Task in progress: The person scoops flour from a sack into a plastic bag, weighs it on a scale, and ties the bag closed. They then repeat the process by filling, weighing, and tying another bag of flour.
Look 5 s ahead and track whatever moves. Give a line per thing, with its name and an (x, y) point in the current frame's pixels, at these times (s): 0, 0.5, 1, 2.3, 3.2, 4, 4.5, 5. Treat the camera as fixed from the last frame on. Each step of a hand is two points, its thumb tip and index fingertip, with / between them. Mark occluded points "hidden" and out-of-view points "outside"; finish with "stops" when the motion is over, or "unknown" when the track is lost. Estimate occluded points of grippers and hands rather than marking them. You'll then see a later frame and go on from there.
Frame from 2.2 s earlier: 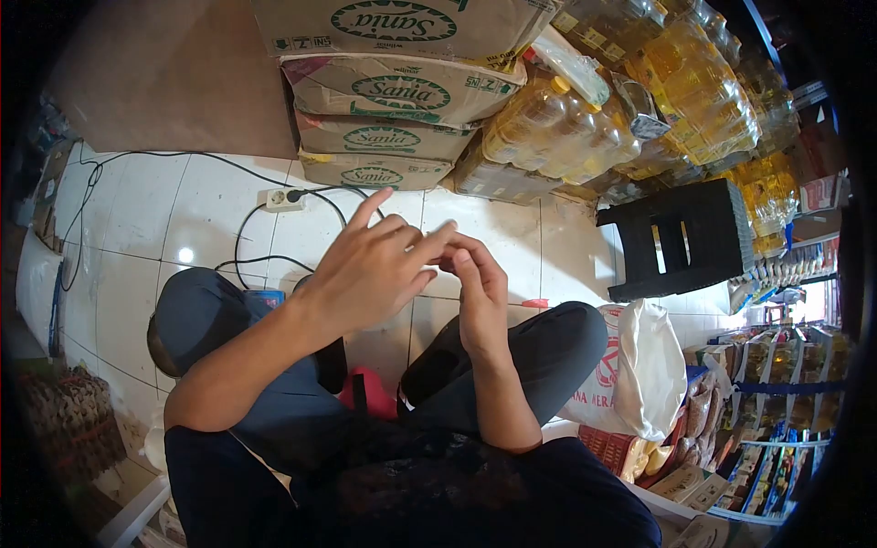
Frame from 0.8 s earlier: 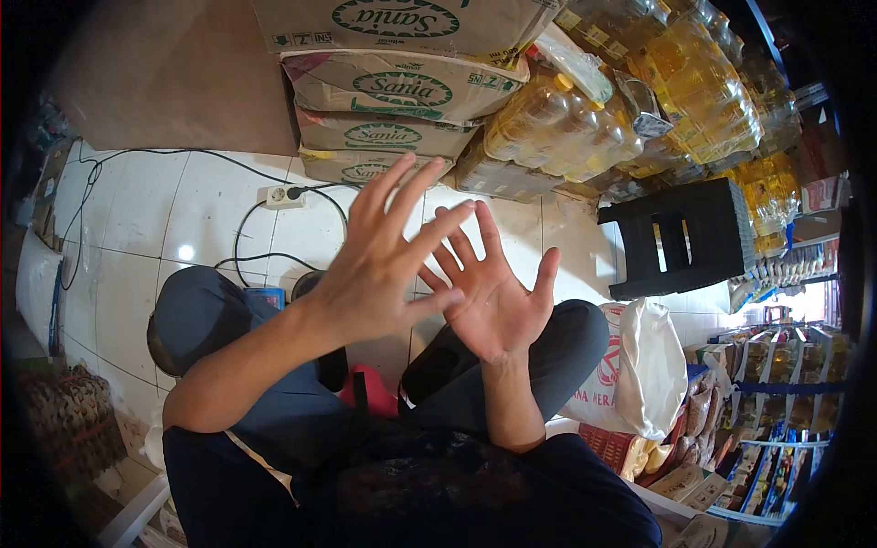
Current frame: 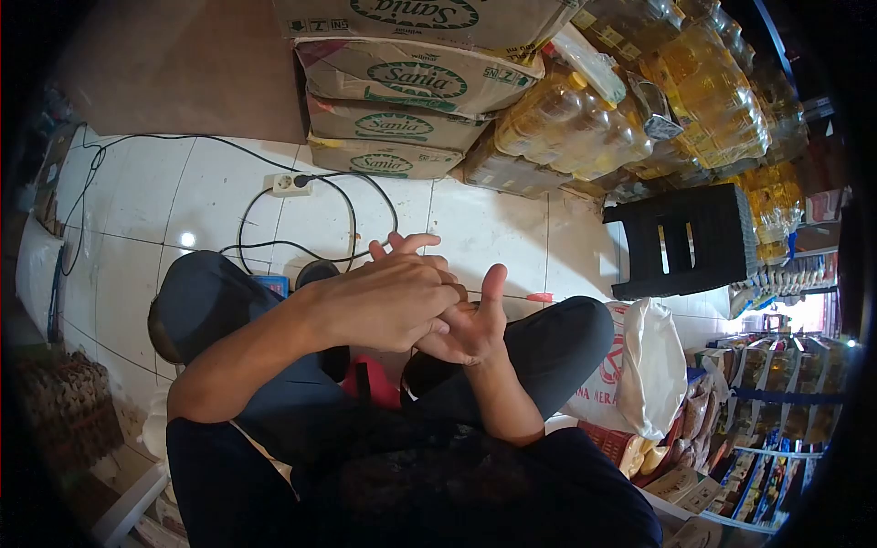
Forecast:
left hand: (439, 335)/(446, 313) (447, 329)/(446, 289) (457, 339)/(453, 307) (487, 309)/(524, 279) (482, 334)/(492, 266) (505, 340)/(493, 256) (503, 348)/(497, 286) (507, 313)/(503, 238)
right hand: (514, 264)/(403, 237) (501, 263)/(399, 267) (505, 253)/(397, 248) (539, 237)/(460, 212) (559, 242)/(487, 203) (559, 242)/(492, 202) (585, 244)/(523, 206) (562, 248)/(495, 207)

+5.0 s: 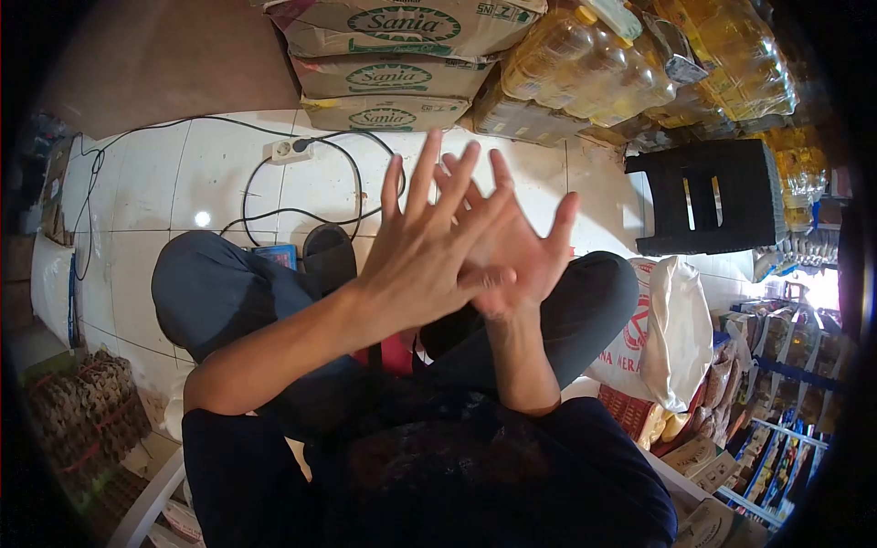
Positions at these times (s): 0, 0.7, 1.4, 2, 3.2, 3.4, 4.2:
clear plastic bag: hidden hidden hidden hidden outside outside (584, 21)
left hand: (514, 276)/(506, 187) (526, 287)/(507, 195) (438, 169)/(455, 158) (440, 251)/(439, 213) (447, 330)/(439, 292) (433, 315)/(435, 298) (493, 228)/(503, 155)
right hand: (579, 198)/(496, 151) (577, 197)/(506, 149) (560, 278)/(586, 167) outside outside outside (690, 60)/(677, 53)

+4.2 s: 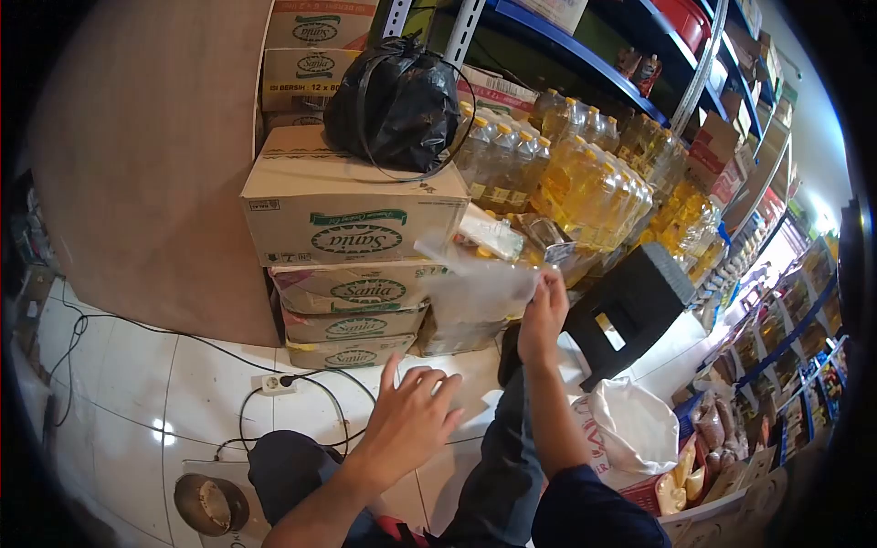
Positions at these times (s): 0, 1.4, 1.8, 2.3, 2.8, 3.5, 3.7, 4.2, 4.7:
clear plastic bag: (480, 285) (441, 391) (460, 463) (448, 404) (429, 367) (418, 468) (413, 463) (411, 470) (405, 448)
left hand: (461, 414)/(457, 381) (441, 469)/(420, 431) (432, 479)/(403, 468) (478, 406)/(475, 348) (399, 298)/(409, 359) (387, 407)/(389, 392) (396, 401)/(385, 391) (431, 356)/(431, 383) (437, 398)/(414, 405)
right hand: (540, 278)/(533, 278) (465, 363)/(467, 359) (472, 439)/(468, 428) (470, 376)/(474, 376) (471, 365)/(472, 359) (446, 422)/(445, 412) (447, 404)/(447, 397) (445, 441)/(438, 429) (446, 427)/(441, 425)

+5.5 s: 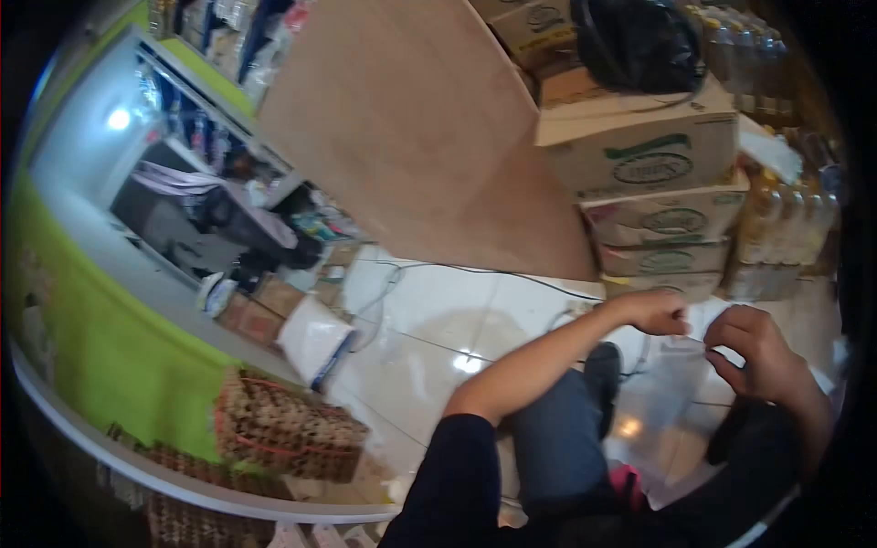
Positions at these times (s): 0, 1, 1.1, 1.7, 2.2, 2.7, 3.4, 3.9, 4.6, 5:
clear plastic bag: (665, 397) (678, 298) (677, 304) (694, 294) (709, 347) (706, 307) (702, 333) (697, 316) (704, 319) (686, 366)
left hand: (637, 329)/(627, 330) (683, 258)/(685, 246) (686, 259)/(687, 247) (681, 257)/(670, 227) (713, 301)/(707, 281) (690, 289)/(679, 293) (695, 319)/(694, 319) (695, 315)/(693, 315) (691, 318)/(692, 311) (709, 316)/(709, 311)
right hand: (710, 361)/(714, 350) (769, 277)/(762, 257) (747, 286)/(747, 266) (698, 341)/(710, 330) (728, 290)/(745, 318) (732, 275)/(743, 290) (725, 317)/(713, 307) (718, 314)/(703, 301) (714, 311)/(703, 295) (698, 329)/(691, 333)

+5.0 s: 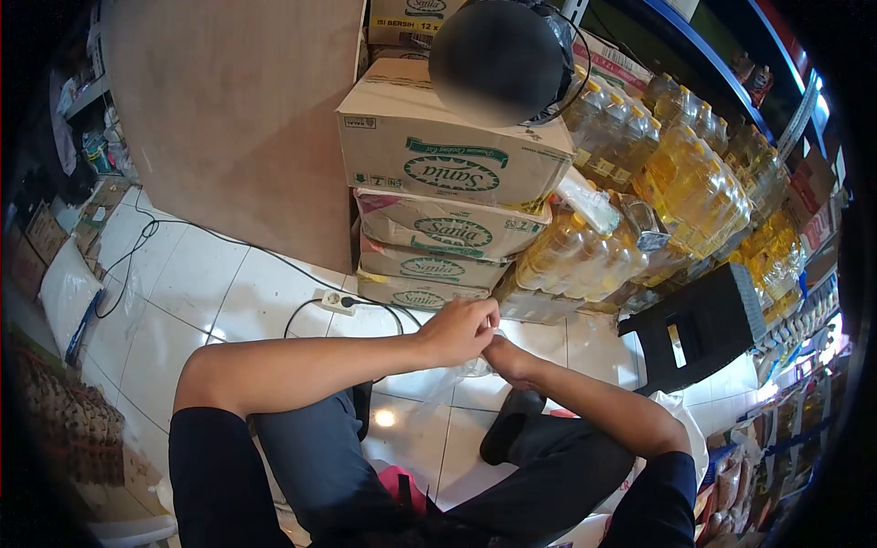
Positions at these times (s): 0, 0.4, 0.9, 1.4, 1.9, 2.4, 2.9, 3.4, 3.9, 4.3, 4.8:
clear plastic bag: (459, 377) (457, 305) (509, 319) (530, 319) (505, 340) (469, 352) (468, 345) (485, 331) (499, 341) (505, 330) (476, 347)
left hand: (490, 331)/(490, 325) (503, 341)/(501, 334) (498, 361)/(500, 357) (524, 422)/(526, 417) (517, 373)/(543, 357) (453, 321)/(455, 320) (442, 333)/(441, 326) (444, 338)/(442, 320) (478, 326)/(474, 292) (488, 314)/(480, 307) (460, 320)/(454, 317)
right hand: (471, 341)/(461, 344) (475, 335)/(471, 334) (488, 315)/(494, 317) (504, 287)/(529, 272) (504, 298)/(486, 290) (514, 322)/(487, 344) (547, 319)/(534, 303) (558, 282)/(542, 308) (547, 285)/(532, 319) (510, 297)/(482, 313) (492, 365)/(485, 357)

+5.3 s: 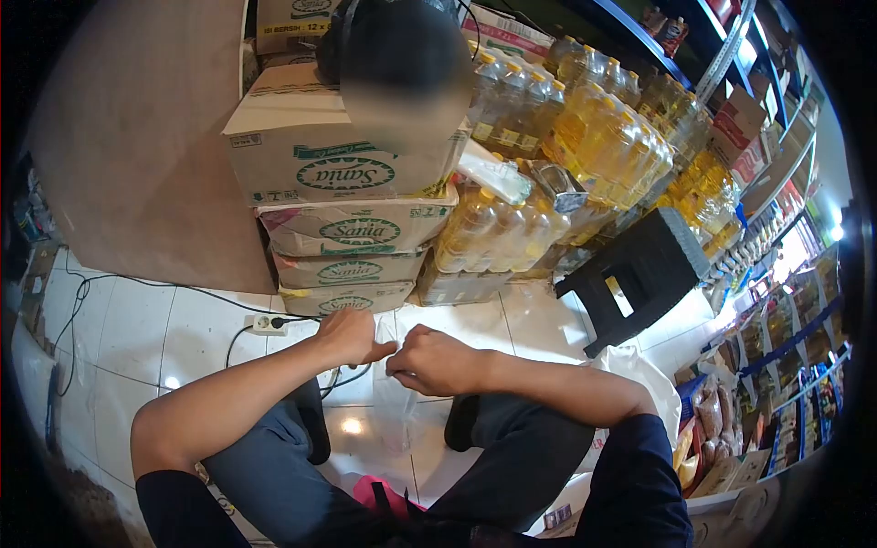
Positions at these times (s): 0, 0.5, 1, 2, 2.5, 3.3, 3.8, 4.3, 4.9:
clear plastic bag: (392, 397) (374, 374) (370, 378) (398, 378) (409, 374) (400, 371) (409, 368) stops
metal scoop: (558, 185) (558, 185) (551, 182) (661, 398) (621, 423) (619, 416) (618, 412) (646, 388) (636, 397)
left hand: (381, 351)/(362, 352) (365, 344)/(365, 340) (368, 348)/(367, 344) (372, 344)/(367, 344) (386, 336)/(383, 335) (375, 337)/(373, 335) (381, 342)/(377, 340) (386, 337)/(383, 336) (387, 338)/(384, 337)
right hand: (402, 377)/(404, 373) (504, 226)/(498, 211) (555, 178)/(554, 152) (668, 395)/(679, 400) (610, 425)/(618, 423) (589, 425)/(596, 427) (609, 396)/(607, 401) (664, 387)/(659, 393) (663, 399)/(661, 406)

